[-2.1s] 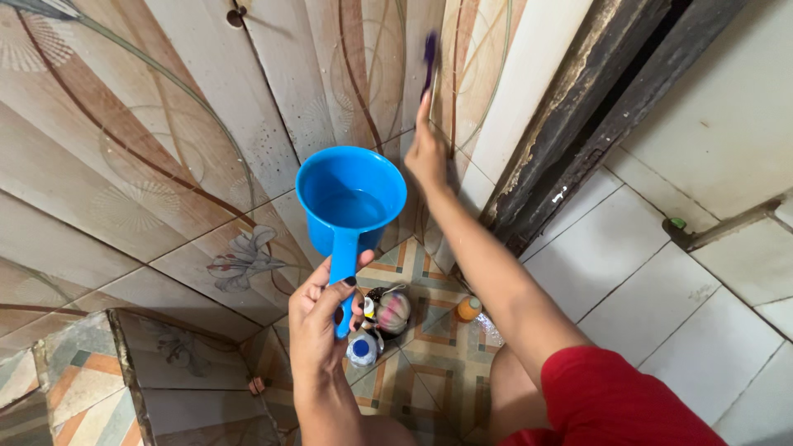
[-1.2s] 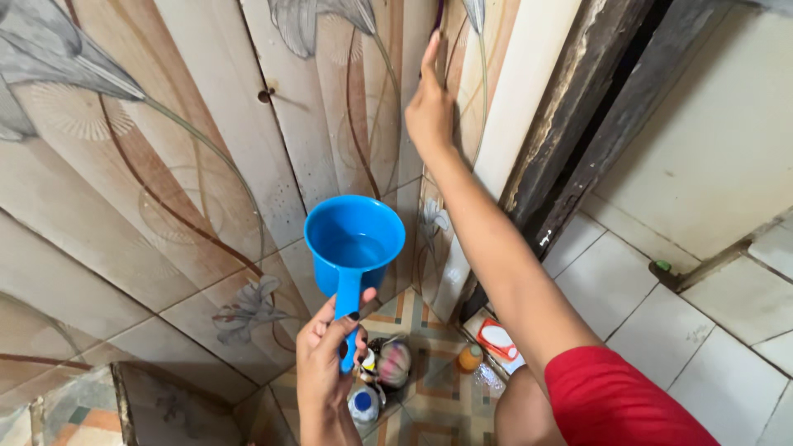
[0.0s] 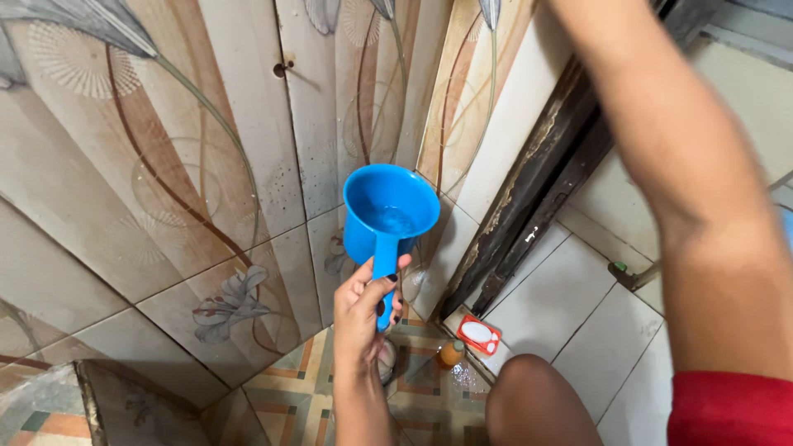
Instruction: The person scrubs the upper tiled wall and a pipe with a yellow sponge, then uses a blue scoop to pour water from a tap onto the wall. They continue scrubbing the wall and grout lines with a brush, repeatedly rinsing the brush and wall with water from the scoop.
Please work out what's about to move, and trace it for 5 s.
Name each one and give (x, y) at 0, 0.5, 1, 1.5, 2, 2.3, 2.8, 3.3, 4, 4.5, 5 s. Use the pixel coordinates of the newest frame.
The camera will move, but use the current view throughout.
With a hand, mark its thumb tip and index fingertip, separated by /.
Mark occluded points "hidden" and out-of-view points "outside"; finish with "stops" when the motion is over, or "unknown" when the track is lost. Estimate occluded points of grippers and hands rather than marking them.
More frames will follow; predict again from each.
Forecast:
blue plastic water scoop: (389, 223) (398, 216) (396, 226) (393, 231) (392, 235) (390, 235) (388, 238) (383, 247) stops
purple toothbrush: hidden hidden hidden hidden hidden (465, 164) (455, 166) (446, 167) (443, 159) (436, 190) (441, 191)
left hand: (390, 279)/(399, 255) (401, 274)/(410, 250) (400, 277)/(408, 255) (397, 278)/(405, 259) (395, 280)/(402, 262) (393, 280)/(400, 262) (386, 283)/(396, 265) (384, 287)/(392, 272) stops
right hand: (534, 47)/outside (551, 46)/(528, 7) unknown

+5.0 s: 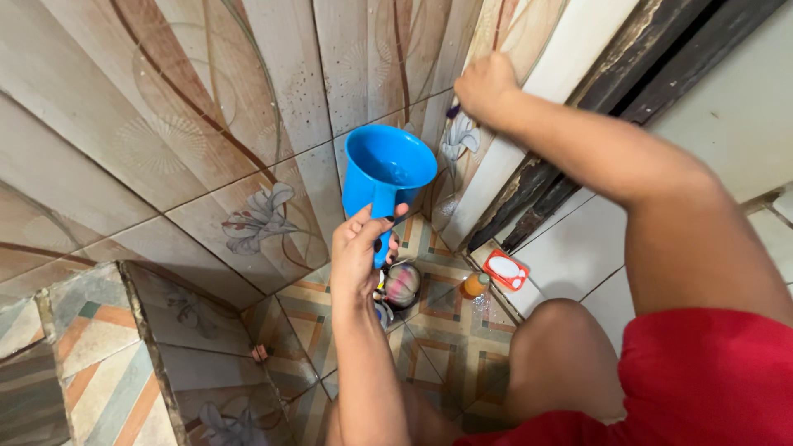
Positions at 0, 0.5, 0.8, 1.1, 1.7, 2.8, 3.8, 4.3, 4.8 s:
blue plastic water scoop: (387, 177) (389, 177) (393, 179) (393, 178) (399, 178) (400, 178) (353, 181) stops
purple toothbrush: (455, 109) (472, 67) (457, 104) (454, 107) (464, 140) hidden (415, 103) (415, 99) (421, 88)
left hand: (385, 222)/(394, 205) (386, 222)/(395, 207) (390, 225)/(400, 208) (390, 223)/(401, 207) (397, 220)/(406, 206) (396, 222)/(405, 207) (345, 236)/(354, 214) stops
right hand: (471, 94)/(477, 97) (495, 59)/(499, 60) (478, 94)/(482, 95) (473, 95)/(478, 97) (488, 142)/(492, 145) (538, 50)/(525, 23) (406, 145)/(420, 106) (406, 141)/(420, 105) (416, 133)/(427, 93)

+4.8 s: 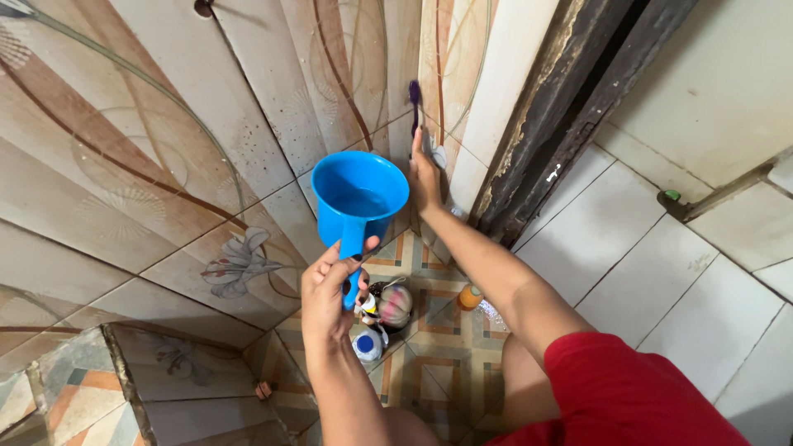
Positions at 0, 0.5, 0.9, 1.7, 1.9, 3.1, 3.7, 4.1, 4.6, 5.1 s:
blue plastic water scoop: (357, 208) (360, 206) (362, 209) (359, 206) (357, 207) (390, 230) (377, 237) (374, 241) (372, 240) (368, 233)
purple toothbrush: (415, 114) (420, 47) (414, 44) (400, 36) (410, 49) (460, 112) (416, 87) (412, 101) (405, 118) (405, 129)
left hand: (354, 261)/(362, 238) (357, 257)/(365, 235) (359, 260)/(367, 237) (356, 257)/(364, 236) (356, 256)/(366, 237) (394, 266)/(400, 255) (370, 279)/(379, 262) (368, 282)/(379, 265) (366, 283)/(377, 267) (362, 282)/(370, 261)
right hand: (417, 155)/(421, 118) (419, 108)/(426, 65) (413, 13)/(419, 1) (405, 103)/(409, 58) (408, 104)/(417, 58) (477, 160)/(473, 116) (423, 141)/(426, 107) (425, 145)/(425, 112) (424, 155)/(419, 122) (424, 161)/(418, 129)

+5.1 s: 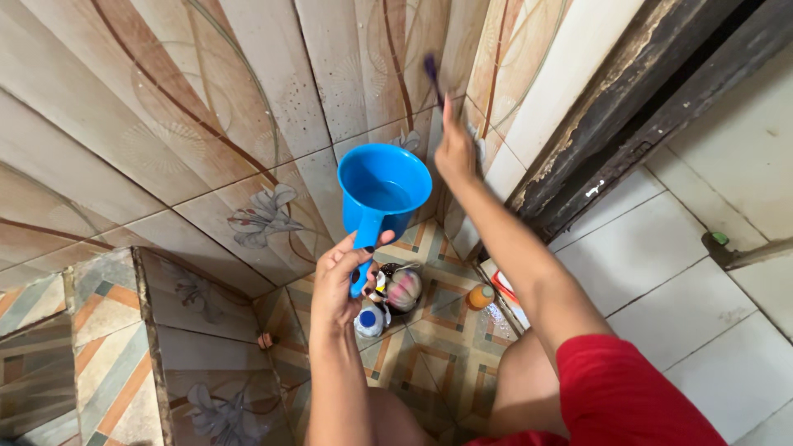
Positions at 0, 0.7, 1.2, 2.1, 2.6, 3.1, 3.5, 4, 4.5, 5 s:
blue plastic water scoop: (380, 201) (377, 200) (377, 197) (371, 199) (381, 204) (396, 222) (396, 234) (391, 214) (382, 209) (379, 208)
purple toothbrush: (437, 89) (429, 77) (460, 29) (411, 146) (432, 160) (484, 215) (486, 232) (461, 246) (471, 222) (475, 228)
left hand: (366, 253)/(378, 231) (362, 254)/(374, 230) (360, 254)/(372, 230) (358, 255)/(370, 233) (366, 261)/(379, 238) (386, 273)/(397, 253) (386, 274)/(394, 258) (373, 270)/(385, 249) (360, 269)/(375, 243) (355, 272)/(369, 247)
right hand: (451, 128)/(452, 92) (442, 130)/(441, 94) (459, 82)/(470, 39) (408, 178)/(423, 151) (429, 192)/(438, 165) (488, 240)/(495, 215) (489, 246)/(489, 242) (477, 253)/(472, 244) (497, 224)/(497, 224) (454, 242)/(459, 244)

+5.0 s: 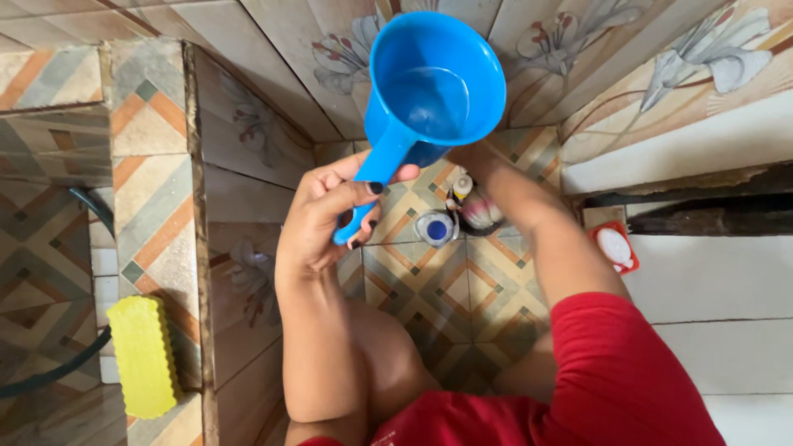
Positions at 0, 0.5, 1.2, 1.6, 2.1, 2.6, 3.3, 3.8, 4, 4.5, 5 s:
blue plastic water scoop: (426, 102) (419, 129) (451, 123) (448, 121) (443, 82) hidden hidden hidden hidden hidden hidden
purple toothbrush: (496, 142) (498, 151) (501, 168) (478, 157) (508, 157) (718, 305) outside outside outside outside outside
left hand: (369, 192)/(394, 156) (375, 203)/(397, 176) (415, 186)/(432, 165) (414, 186)/(432, 167) (411, 218)/(444, 177) unknown
right hand: (467, 152)/(472, 156) (513, 163)/(516, 167) (489, 188)/(503, 180) (494, 174)/(494, 177) (518, 184)/(508, 184) (717, 336)/(699, 347) outside outside outside outside outside

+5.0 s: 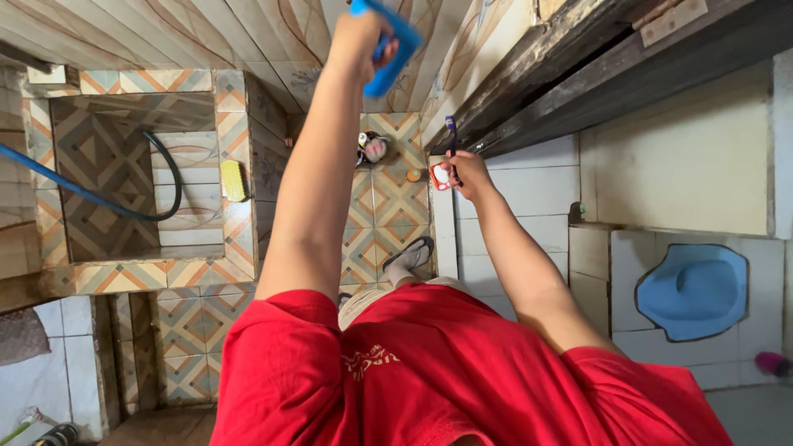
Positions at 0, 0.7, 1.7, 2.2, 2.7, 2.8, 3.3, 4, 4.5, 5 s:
blue plastic water scoop: (389, 43) (332, 106) (339, 17) (328, 18) (318, 32) (315, 29) (311, 23) (309, 6) (320, 5) (325, 4)
purple toothbrush: (452, 146) (452, 145) hidden hidden hidden (435, 8) (420, 94) outside outside outside
left hand: (385, 30)/(381, 33) (334, 104)/(331, 103) (333, 78)/(337, 66) (315, 79)/(323, 69) (300, 86)/(309, 77) (298, 87)/(305, 77) (290, 78)/(301, 74) (288, 69)/(298, 65) (294, 73)/(305, 66) (295, 69)/(306, 63)

